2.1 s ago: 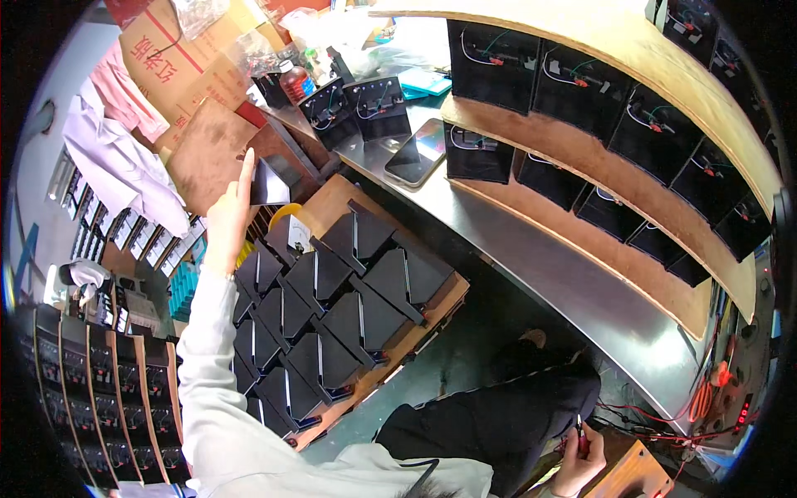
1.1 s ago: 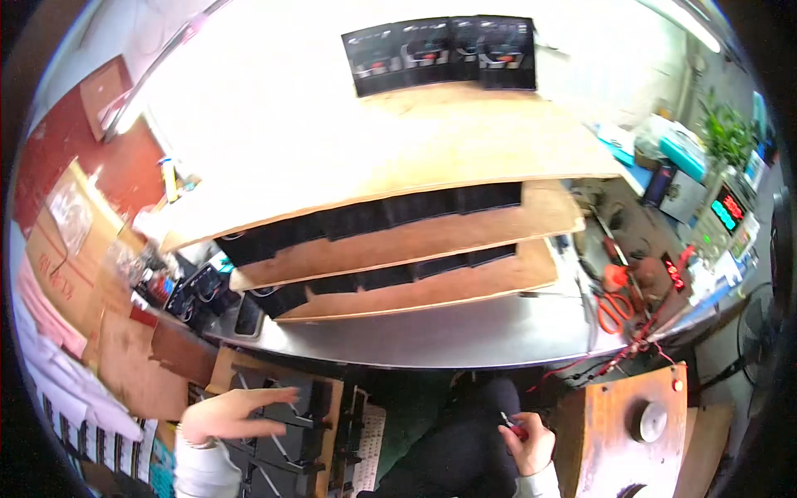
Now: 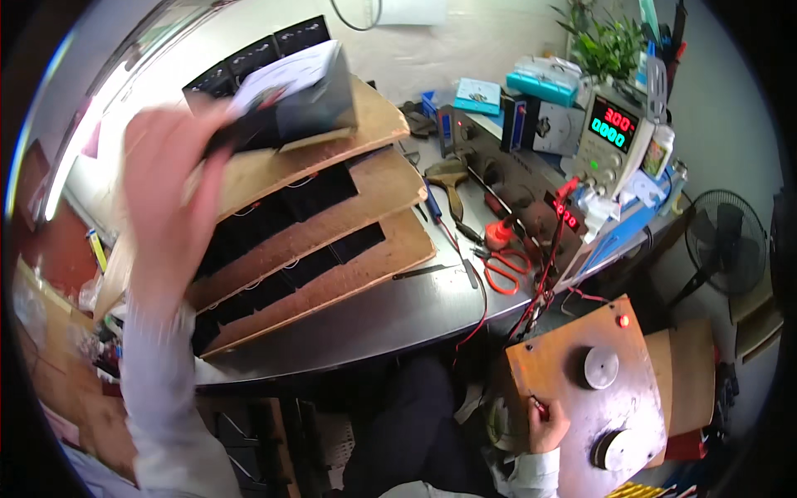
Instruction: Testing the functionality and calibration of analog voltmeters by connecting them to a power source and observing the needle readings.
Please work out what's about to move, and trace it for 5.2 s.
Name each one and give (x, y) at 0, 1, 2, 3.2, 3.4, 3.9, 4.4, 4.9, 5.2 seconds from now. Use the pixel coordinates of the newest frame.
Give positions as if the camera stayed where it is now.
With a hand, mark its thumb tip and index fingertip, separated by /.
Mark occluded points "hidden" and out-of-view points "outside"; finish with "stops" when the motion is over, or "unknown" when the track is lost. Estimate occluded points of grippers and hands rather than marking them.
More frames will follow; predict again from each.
black analog voltmeter: (286, 100) (373, 332) (376, 335) (638, 432) (637, 432) (634, 435) (572, 400) (617, 395) (617, 379)
red alligator clip lead: (540, 408) (411, 403) (432, 373) hidden hidden hidden hidden hidden hidden
left hand: (227, 153)/(232, 125) (369, 356)/(321, 295) (371, 359)/(331, 292) (467, 439)/(458, 438) (466, 436)/(468, 430) (459, 465)/(470, 452) (517, 455)/(517, 398) (592, 413)/(625, 354) (591, 393)/(626, 345)
right hand: (534, 403)/(542, 408) (400, 401)/(403, 393) (420, 378)/(430, 370) (608, 440)/(651, 449) (609, 436)/(648, 447) (607, 436)/(646, 450) (543, 425)/(614, 413) (538, 454)/(576, 437) (544, 453)/(560, 442)

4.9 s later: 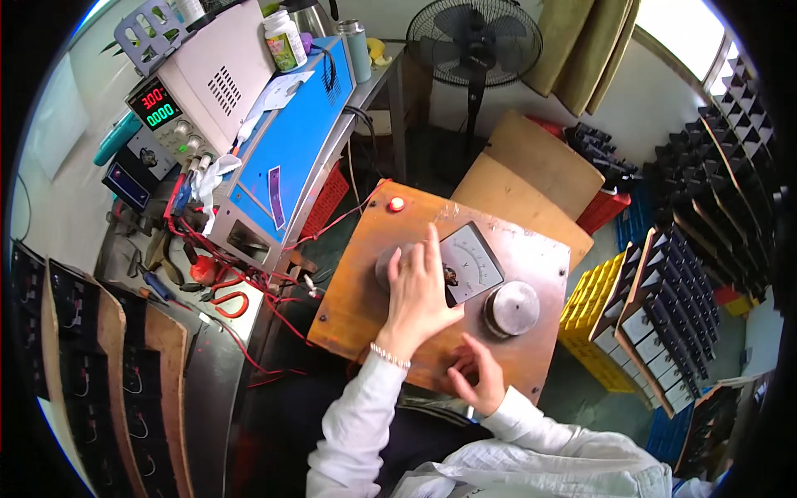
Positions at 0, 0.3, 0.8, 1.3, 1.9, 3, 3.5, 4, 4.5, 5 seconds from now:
black analog voltmeter: (461, 265) (451, 248) (454, 286) (239, 409) (222, 422) (223, 420) (221, 418) (226, 438) hidden hidden
red alligator clip lead: hidden hidden hidden (292, 419) (276, 423) (276, 417) (295, 451) (357, 451) (342, 419) (360, 398)
black alligator clip lead: hidden hidden hidden (283, 442) (268, 453) (271, 453) (277, 449) (345, 454) (334, 426) (351, 401)
left hand: (452, 302)/(422, 233) (436, 284)/(423, 218) (430, 310)/(395, 273) (245, 459)/(228, 457) (243, 435)/(177, 422) (244, 435)/(172, 421) (241, 431)/(172, 416) (251, 449)/(200, 453) unknown
right hand: (446, 373)/(461, 332) (449, 368)/(452, 348) (467, 340)/(471, 305) (255, 389)/(240, 374) (252, 398)/(244, 385) (284, 424)/(285, 416) (293, 459)/(286, 448) (355, 461)/(352, 451) (343, 428)/(336, 421) (356, 402)/(349, 392)

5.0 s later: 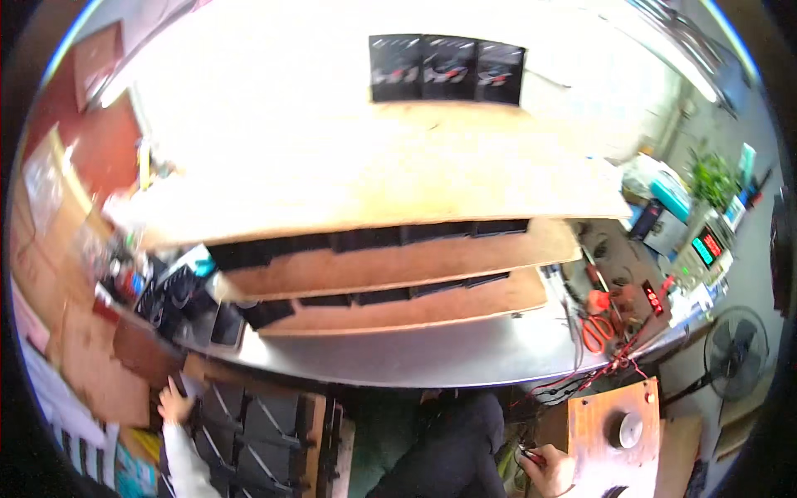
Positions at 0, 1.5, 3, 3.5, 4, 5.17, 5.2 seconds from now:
black analog voltmeter: (396, 68) hidden (482, 354) (479, 355) (478, 355) (495, 378) (501, 392)
black analog voltmeter: (448, 68) (435, 75) (413, 110) stops
black analog voltmeter: (501, 72) (506, 79) (489, 136) stops
red alligator clip lead: (536, 458) (563, 446) (526, 454) (482, 416) (490, 420) hidden hidden
black alligator clip lead: (527, 453) hidden (515, 445) (473, 405) (475, 409) hidden hidden
left hand: (191, 396)/(165, 377) (415, 86)/(464, 101) (483, 396)/(474, 366) (465, 373)/(460, 307) (469, 375)/(453, 307) (501, 401)/(497, 346) (505, 413)/(509, 365)
right hand: (529, 457)/(535, 449) (559, 439)/(563, 438) (504, 451)/(519, 447) (475, 417)/(487, 412) (474, 423)/(493, 413) (482, 423)/(549, 379) (483, 429)/(550, 387)

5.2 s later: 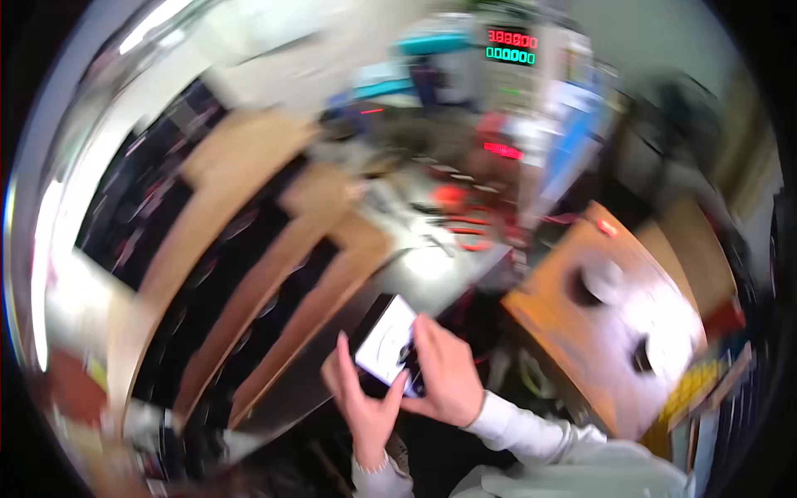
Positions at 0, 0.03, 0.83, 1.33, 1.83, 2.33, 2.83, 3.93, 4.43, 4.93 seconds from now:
black analog voltmeter: (389, 345) (406, 351) (666, 322) (665, 321) (665, 320) (614, 246) (531, 295) (367, 337) (368, 367) outside
red alligator clip lead: hidden hidden hidden hidden hidden hidden hidden (434, 359) (464, 385) (466, 385)
black alligator clip lead: hidden hidden hidden hidden hidden hidden hidden (401, 388) (445, 384) (450, 388)
left hand: (403, 365)/(350, 326) (416, 373)/(368, 338) (486, 402)/(490, 382) (486, 406)/(490, 390) (478, 408)/(483, 394) (437, 425)/(430, 416) (425, 397)/(380, 376) (377, 359)/(306, 309) (382, 381)/(320, 377) outside
right hand: (409, 391)/(430, 314) (414, 396)/(441, 320) (638, 335)/(687, 332) unknown

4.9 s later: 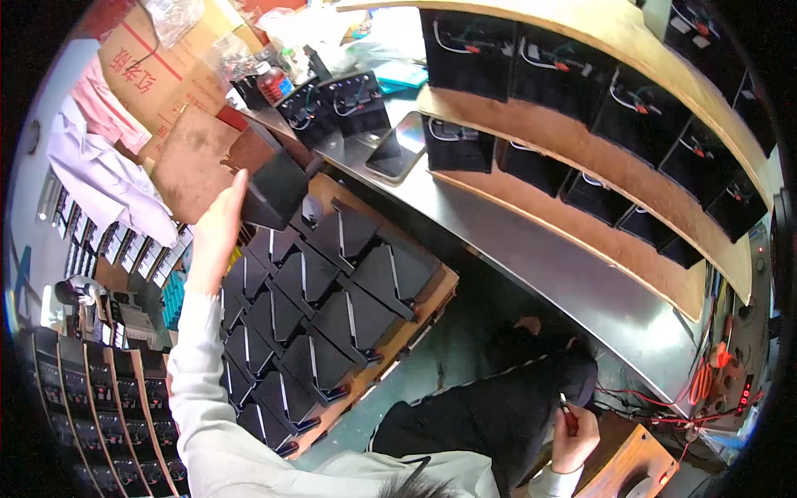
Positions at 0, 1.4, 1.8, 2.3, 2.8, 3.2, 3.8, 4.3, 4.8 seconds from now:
black analog voltmeter: hidden (669, 2) (701, 69) (657, 334) (640, 342) (638, 336) (629, 333) (618, 461) outside
red alligator clip lead: (570, 421) (562, 436) (565, 431) (570, 424) (594, 401) (619, 409) (623, 395) hidden hidden
black alligator clip lead: (564, 406) (562, 421) (564, 415) (568, 408) (595, 382) (597, 386) (589, 381) hidden hidden
right hand: (561, 413)/(571, 409) (557, 427)/(567, 426) (557, 443)/(565, 442) (560, 415)/(573, 417) (586, 389)/(600, 397) (611, 407)/(622, 414) (612, 395)/(635, 393) (579, 460)/(624, 481) outside

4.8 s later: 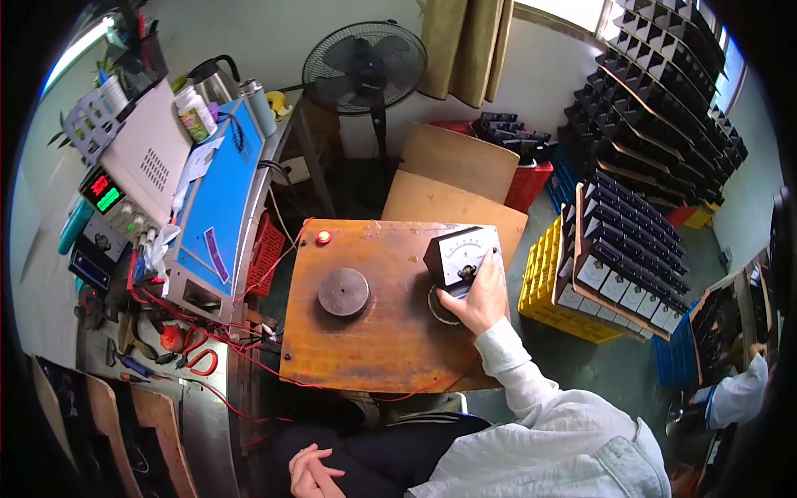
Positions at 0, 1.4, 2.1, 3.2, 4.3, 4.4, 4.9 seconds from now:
black analog voltmeter: (463, 259) (467, 247) (230, 497) (226, 488) hidden hidden hidden
red alligator clip lead: hidden hidden hidden (270, 472) (338, 464) (337, 461) (358, 453)
left hand: (323, 455)/(329, 457) (357, 476)/(327, 457) outside (248, 497)/outside unknown
right hand: (442, 292)/(491, 248) (452, 281)/(487, 238) outside/(206, 466) (275, 479)/(268, 467) (342, 471)/(335, 469) (339, 467)/(334, 465) (361, 465)/(355, 453)

